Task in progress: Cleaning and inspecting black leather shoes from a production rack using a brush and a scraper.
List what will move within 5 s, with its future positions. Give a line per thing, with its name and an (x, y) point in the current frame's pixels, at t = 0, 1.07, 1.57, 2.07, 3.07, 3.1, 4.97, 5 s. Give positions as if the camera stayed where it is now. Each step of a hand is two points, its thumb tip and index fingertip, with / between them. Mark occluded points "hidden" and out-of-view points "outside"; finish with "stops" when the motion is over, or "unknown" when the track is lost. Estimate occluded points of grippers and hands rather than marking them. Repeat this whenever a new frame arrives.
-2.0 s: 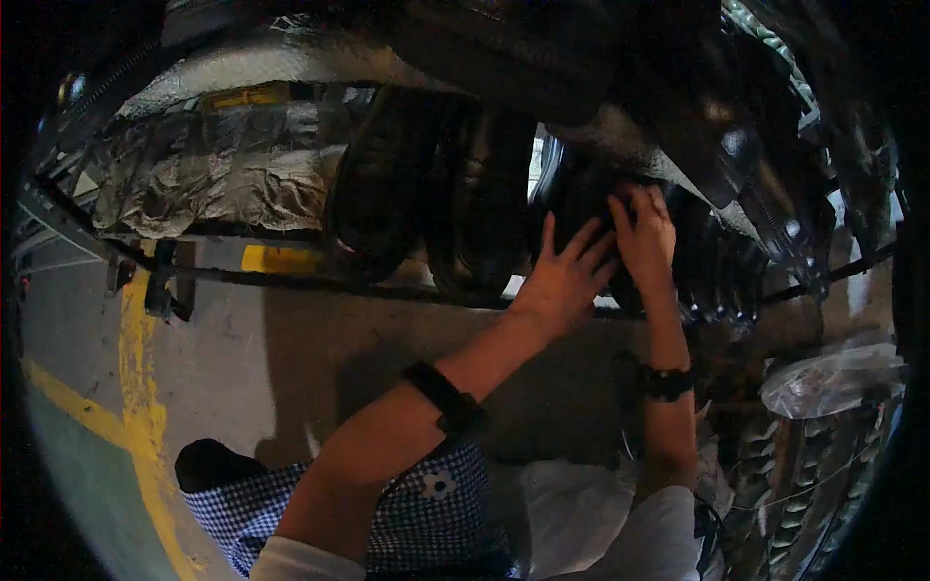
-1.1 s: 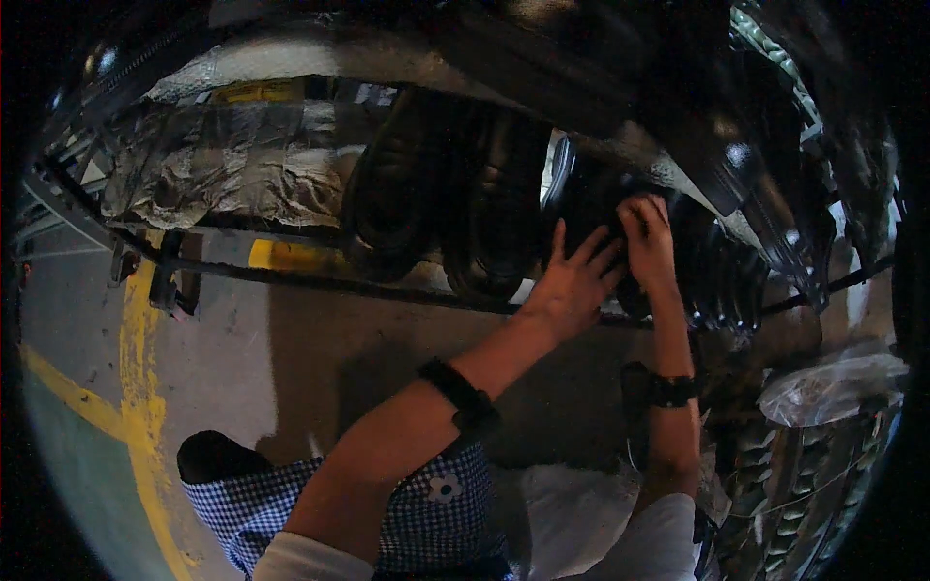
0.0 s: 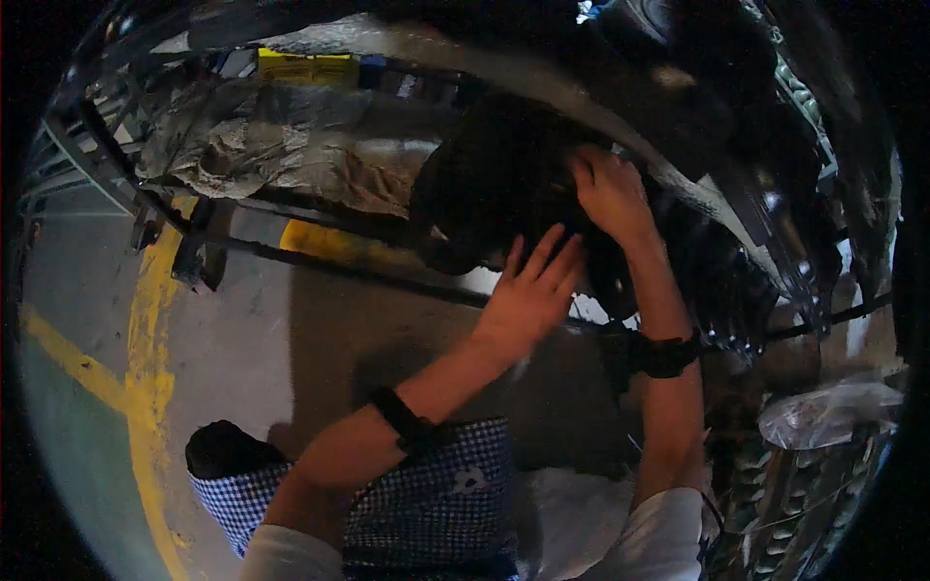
left hand: (563, 301)/(579, 254) (567, 296)/(583, 254) (569, 300)/(580, 254) (508, 248)/(487, 165) (506, 249)/(476, 169) (508, 249)/(478, 169) (504, 287)/(534, 235) (523, 305)/(563, 260)
right hand: (572, 161)/(583, 155) (547, 180)/(561, 139) (566, 127)/(579, 117) (536, 175)/(545, 161) (513, 164)/(525, 156) (512, 165)/(524, 157) (842, 306)/(832, 296) (849, 296)/(841, 283)

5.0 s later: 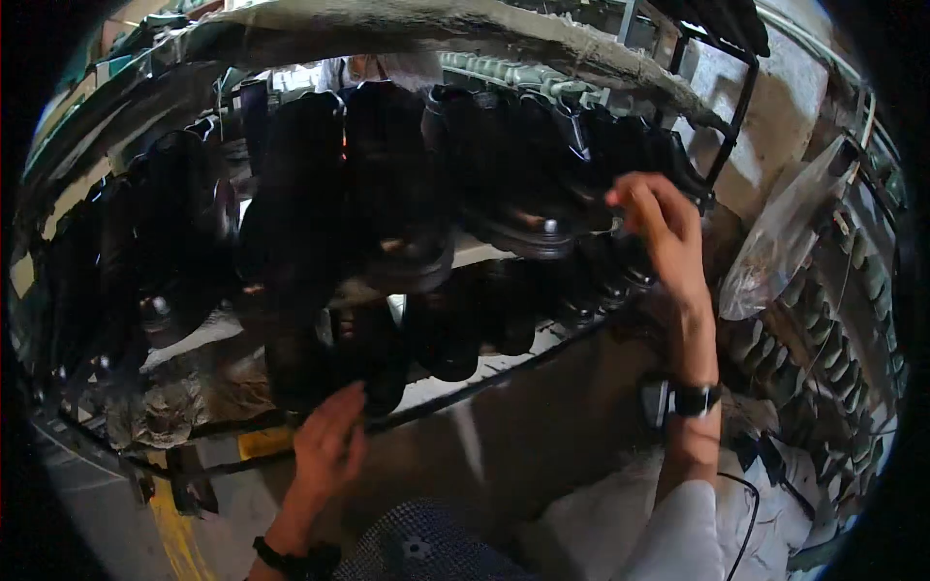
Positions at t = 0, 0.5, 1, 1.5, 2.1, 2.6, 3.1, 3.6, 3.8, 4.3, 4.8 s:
left hand: (353, 429)/(347, 391) (579, 218)/(573, 171) (570, 232)/(575, 185) (569, 233)/(568, 193) (562, 234)/(566, 191) (569, 230)/(575, 184) (567, 227)/(573, 186) (570, 229)/(574, 188) (569, 230)/(572, 190) (571, 228)/(568, 190) (581, 234)/(560, 192)
right hand: (636, 189)/(620, 186) (544, 150)/(538, 131) (548, 148)/(553, 137) (543, 155)/(541, 148) (541, 162)/(539, 160) (572, 150)/(571, 142) (532, 165)/(514, 143) (534, 162)/(523, 138) (527, 146)/(522, 136) (523, 116)/(522, 104) (531, 157)/(531, 153)

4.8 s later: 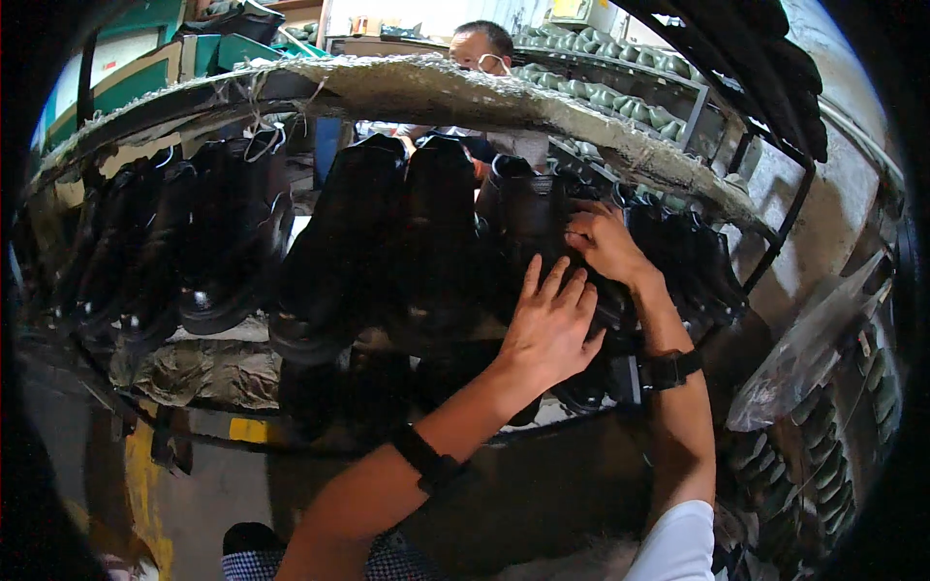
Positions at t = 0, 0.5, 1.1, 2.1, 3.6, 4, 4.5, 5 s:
left hand: (599, 329)/(589, 286) (598, 328)/(589, 289) (600, 316)/(588, 277) (550, 354)/(557, 301) unknown
right hand: (572, 241)/(574, 237) (586, 206)/(593, 188) (562, 232)/(568, 230) (570, 229)/(568, 236) outside unknown

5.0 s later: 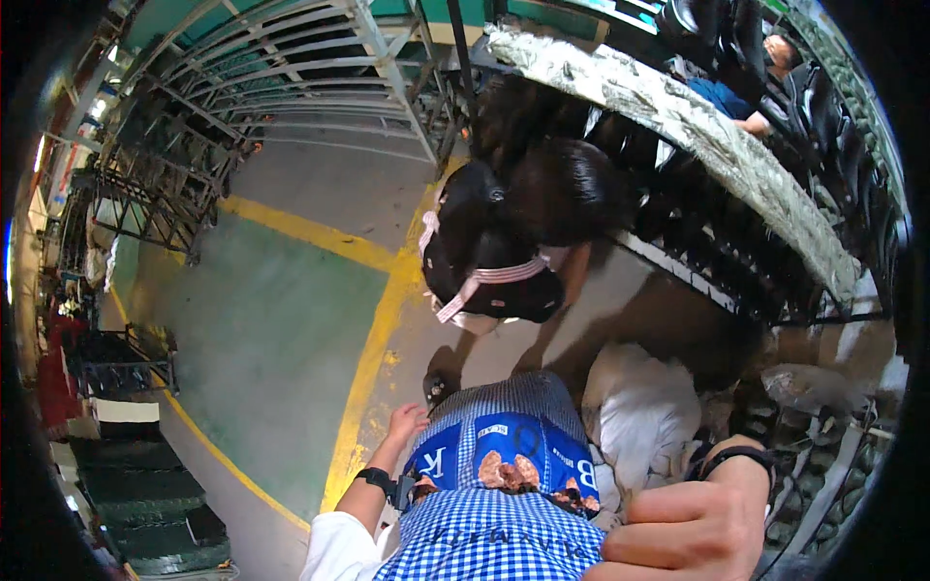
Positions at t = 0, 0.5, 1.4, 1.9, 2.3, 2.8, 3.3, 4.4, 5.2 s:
left hand: (417, 408)/(417, 403) (362, 410)/(365, 405) (337, 375)/(342, 370) (355, 415)/(359, 408) (346, 429)/(351, 425) (318, 412)/(325, 407) (314, 420)/(320, 415) (397, 385)/(399, 380) (431, 289)/(435, 291)
right hand: outside (203, 548)/(199, 526) outside outside unknown

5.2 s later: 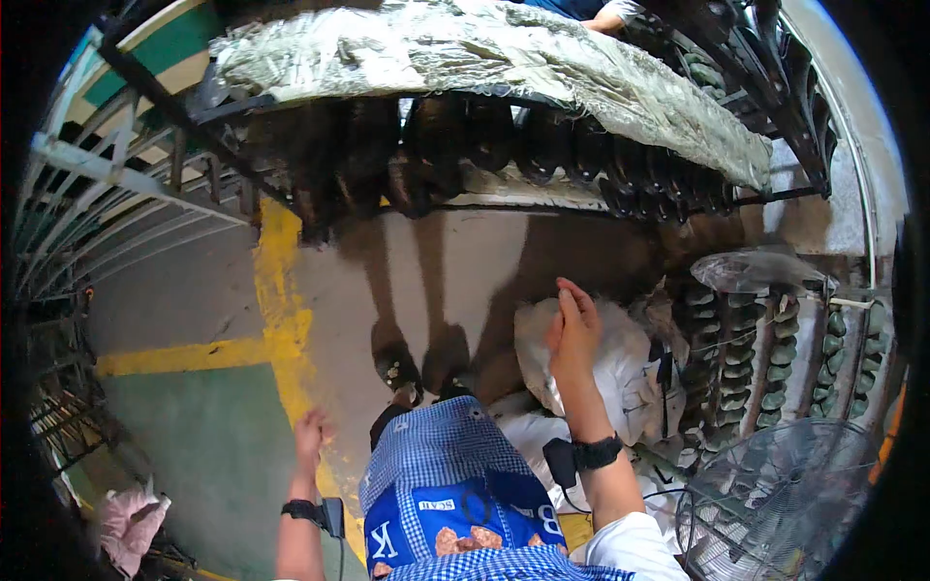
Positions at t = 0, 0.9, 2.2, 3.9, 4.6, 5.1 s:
left hand: (317, 413)/(321, 407) (584, 185)/(593, 156) (576, 183)/(587, 162) (552, 167)/(541, 133) stops
right hand: (565, 294)/(561, 284) (601, 127)/(596, 118) (581, 133)/(588, 109) (586, 119)/(588, 114) (556, 125)/(566, 124) (575, 129)/(579, 133)

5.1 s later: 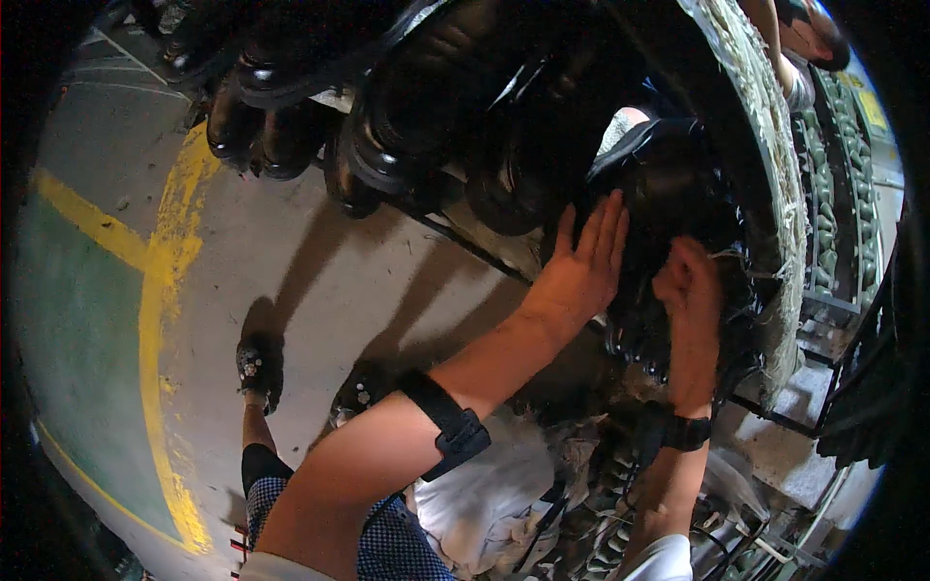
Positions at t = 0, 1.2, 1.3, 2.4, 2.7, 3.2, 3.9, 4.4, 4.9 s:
left hand: (603, 264)/(618, 212) (546, 211)/(554, 139) (546, 210)/(553, 139) (556, 213)/(563, 141) (525, 201)/(529, 114) (479, 143)/(408, 35) (478, 138)/(411, 38) (484, 139)/(415, 40) (367, 98)/(321, 14)
right hand: (681, 246)/(681, 255) (571, 109)/(583, 127) (575, 132)/(583, 151) (576, 60)/(589, 55) (568, 67)/(583, 66) (544, 93)/(559, 89) (552, 43)/(573, 49) (516, 53)/(533, 85) (433, 6)/(425, 18)

